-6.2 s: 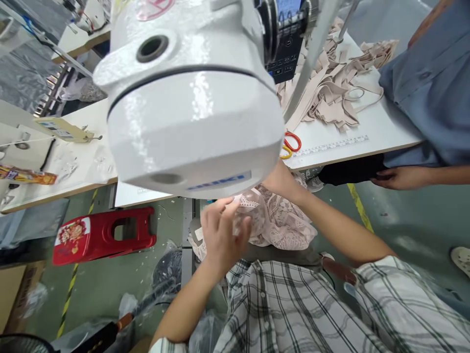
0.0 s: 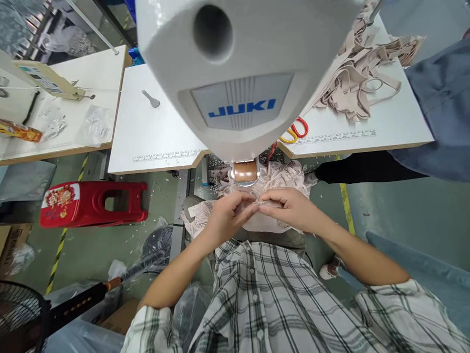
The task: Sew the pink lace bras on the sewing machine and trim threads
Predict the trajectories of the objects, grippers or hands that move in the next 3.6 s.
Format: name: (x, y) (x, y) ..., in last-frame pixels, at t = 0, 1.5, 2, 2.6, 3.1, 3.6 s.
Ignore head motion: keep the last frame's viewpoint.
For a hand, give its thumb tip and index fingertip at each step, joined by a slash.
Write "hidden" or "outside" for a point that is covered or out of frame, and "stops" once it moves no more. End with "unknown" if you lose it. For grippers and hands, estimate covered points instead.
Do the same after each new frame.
pink lace bra: (266, 218) (259, 211) (261, 216) (261, 213) (267, 214) (267, 213)
left hand: (256, 204)/(255, 205) (247, 205)/(251, 208) (251, 199)/(251, 205) (248, 198)/(252, 199) (251, 199)/(257, 197) (252, 194)/(257, 190)
right hand: (257, 207)/(256, 209) (257, 215)/(254, 223) (255, 209)/(252, 216) (256, 203)/(249, 207) (260, 190)/(256, 196) (259, 195)/(254, 199)

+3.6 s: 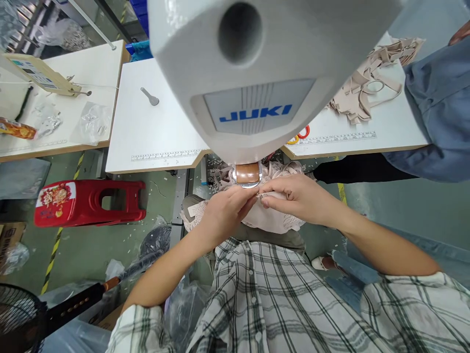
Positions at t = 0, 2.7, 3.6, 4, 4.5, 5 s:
pink lace bra: (270, 216) (269, 195) (268, 195) (265, 197) (271, 241) (231, 232)
left hand: (255, 197)/(259, 192) (238, 181)/(245, 177) (235, 179)/(242, 179) (234, 178)/(235, 173) (251, 216)/(252, 227) (193, 212)/(197, 218)
right hand: (262, 198)/(256, 201) (260, 162)/(253, 167) (259, 161)/(251, 156) (259, 165)/(258, 157) (273, 247)/(272, 247) (205, 192)/(205, 191)

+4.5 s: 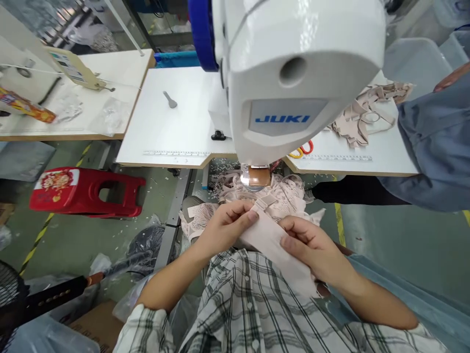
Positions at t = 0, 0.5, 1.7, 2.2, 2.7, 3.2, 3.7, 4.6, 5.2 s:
pink lace bra: (275, 235) (235, 228) (268, 218) (272, 216) (258, 217) (256, 216) (256, 213) (268, 213) (275, 215)
red and yellow scissors: (301, 149) (301, 149) (301, 149) (295, 152) (270, 222) (269, 220) (257, 215) (310, 142) (321, 140)
left hand: (260, 210)/(257, 223) (203, 204)/(205, 211) (248, 200)/(244, 210) (251, 200)/(248, 212) (244, 196)/(246, 206) (239, 193)/(236, 206) (240, 196)/(242, 206) (232, 193)/(235, 193) (267, 190)/(259, 210)
right hand: (278, 239)/(275, 243) (216, 187)/(214, 188) (248, 205)/(243, 209) (295, 139)/(297, 141) (273, 231)/(273, 218) (270, 227)/(270, 215) (258, 223)/(257, 209) (305, 146)/(305, 144) (278, 183)/(270, 189)

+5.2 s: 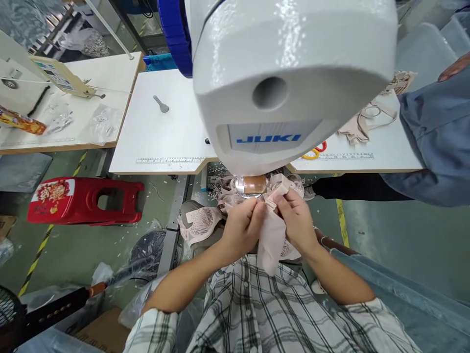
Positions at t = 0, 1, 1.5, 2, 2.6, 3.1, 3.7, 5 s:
pink lace bra: (272, 227) (271, 208) (271, 208) (276, 207) (275, 207) (283, 210) (281, 213) (269, 235)
left hand: (262, 201)/(255, 222) (247, 189)/(250, 184) (246, 189)/(250, 184) (246, 189)/(248, 184) (248, 191)/(250, 188) (258, 196)/(264, 192) (242, 197)/(247, 192) (249, 217)/(251, 223)
right hand: (273, 192)/(266, 197) (259, 159)/(265, 161) unknown

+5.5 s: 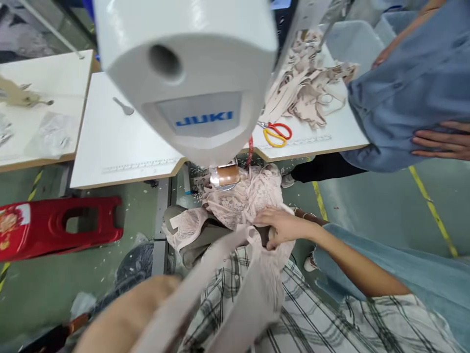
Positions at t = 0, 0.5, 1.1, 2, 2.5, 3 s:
pink lace bra: (253, 270) (236, 220) (261, 230) (263, 247) (246, 241) (244, 236)
pink elastic bra strap: hidden hidden (278, 86) (272, 202) (243, 205) (238, 198)
right hand: (266, 247)/(257, 223) (267, 245)/(273, 243) (274, 77)/(276, 81) (286, 160)/(275, 176) (244, 200)/(246, 208) (235, 209)/(231, 216)

